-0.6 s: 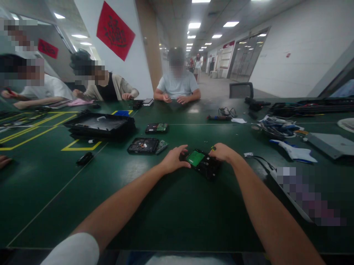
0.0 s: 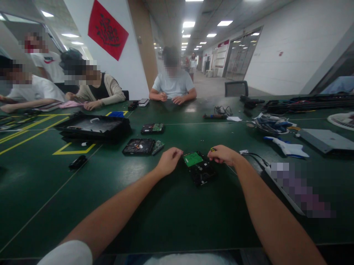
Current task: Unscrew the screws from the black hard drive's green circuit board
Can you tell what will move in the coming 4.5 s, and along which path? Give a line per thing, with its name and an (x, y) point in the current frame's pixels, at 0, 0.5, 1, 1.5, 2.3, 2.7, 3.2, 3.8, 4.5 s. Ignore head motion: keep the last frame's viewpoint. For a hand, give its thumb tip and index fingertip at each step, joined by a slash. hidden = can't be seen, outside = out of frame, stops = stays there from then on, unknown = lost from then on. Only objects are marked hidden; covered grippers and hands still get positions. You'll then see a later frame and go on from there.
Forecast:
yellow and black screwdriver: (215, 151) (213, 146) (218, 148) (213, 150) (214, 150) (210, 149) (206, 151) stops
left hand: (182, 151)/(183, 153) (182, 150)/(181, 157) (184, 144)/(185, 149) (187, 153)/(183, 147) (190, 153)/(189, 147) (193, 160)/(193, 150) (193, 159)/(196, 152) stops
right hand: (209, 156)/(210, 157) (205, 151)/(207, 150) (209, 149)/(210, 147) (206, 153)/(206, 152) (208, 156)/(207, 154) (202, 152)/(202, 151) (200, 154)/(199, 155) stops

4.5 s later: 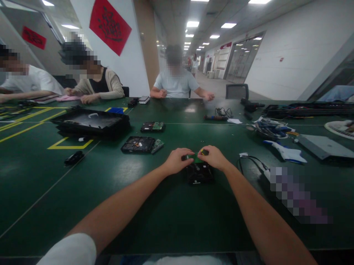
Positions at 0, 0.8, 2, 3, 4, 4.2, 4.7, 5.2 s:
yellow and black screwdriver: (205, 153) (215, 137) (207, 141) stops
right hand: (199, 156)/(199, 156) (211, 137)/(215, 127) (201, 143)/(208, 129) stops

